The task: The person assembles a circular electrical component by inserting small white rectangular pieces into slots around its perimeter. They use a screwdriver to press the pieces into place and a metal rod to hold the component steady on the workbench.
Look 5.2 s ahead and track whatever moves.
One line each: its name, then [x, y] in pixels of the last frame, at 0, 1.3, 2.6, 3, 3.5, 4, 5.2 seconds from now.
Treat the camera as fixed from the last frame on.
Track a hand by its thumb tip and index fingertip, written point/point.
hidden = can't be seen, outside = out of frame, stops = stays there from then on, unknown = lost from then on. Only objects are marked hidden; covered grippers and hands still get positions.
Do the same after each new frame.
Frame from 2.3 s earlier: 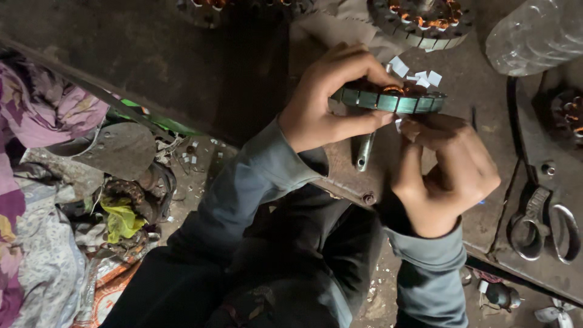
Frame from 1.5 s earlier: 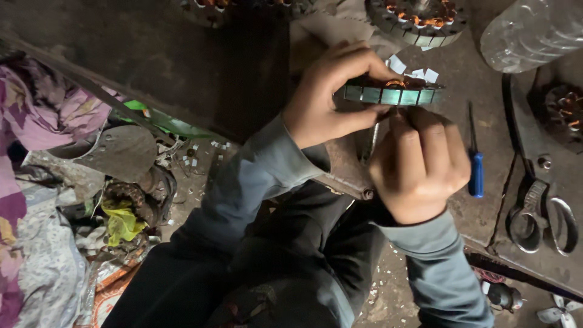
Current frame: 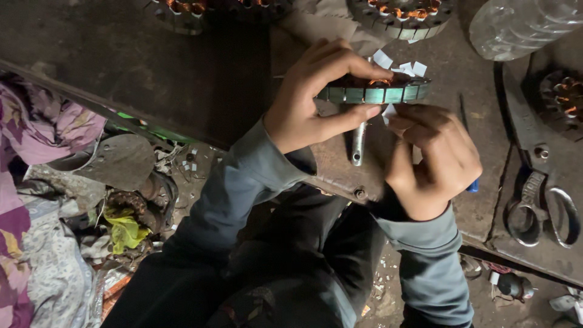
left hand: [373, 112]/[382, 80] [377, 111]/[382, 76] [356, 114]/[384, 81] [363, 106]/[380, 74] [377, 111]/[384, 74] [374, 113]/[381, 79] [357, 119]/[390, 84]
right hand: [403, 126]/[404, 125] [401, 121]/[401, 118] [375, 127]/[381, 108] [395, 122]/[392, 110] [417, 119]/[423, 115] [405, 128]/[406, 128] [371, 119]/[387, 115]

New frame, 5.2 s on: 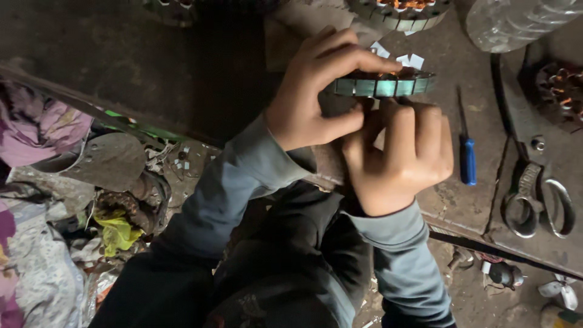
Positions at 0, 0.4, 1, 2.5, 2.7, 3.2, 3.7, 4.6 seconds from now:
green stator with copper coils and metal shaft: [383, 86] [379, 84] [387, 82] [394, 82] [393, 82] [393, 76] [389, 77] [407, 85]
blue-handled screwdriver: [466, 141] [466, 141] [466, 141] [483, 133] [472, 123] [458, 121] [445, 119] [505, 152]
left hand: [353, 110]/[387, 73] [379, 101]/[385, 66] [387, 106]/[384, 61] [390, 109]/[399, 59] [394, 109]/[401, 58] [394, 104]/[404, 53] [385, 96]/[387, 60] [407, 105]/[407, 70]
right hand: [368, 110]/[384, 105] [409, 116]/[415, 108] [414, 112]/[421, 113] [498, 180]/[537, 174] [488, 176]/[522, 171] [406, 152]/[431, 134] [473, 125]/[491, 129] [558, 181]/[525, 172]

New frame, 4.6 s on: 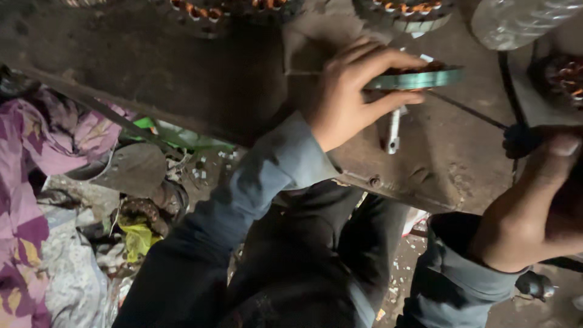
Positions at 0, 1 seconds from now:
green stator with copper coils and metal shaft: [414, 79] [458, 102]
blue-handled screwdriver: [508, 130] [504, 170]
left hand: [415, 97]/[413, 66] [458, 121]/[465, 75]
right hand: [558, 146]/[528, 144] [510, 175]/[500, 167]

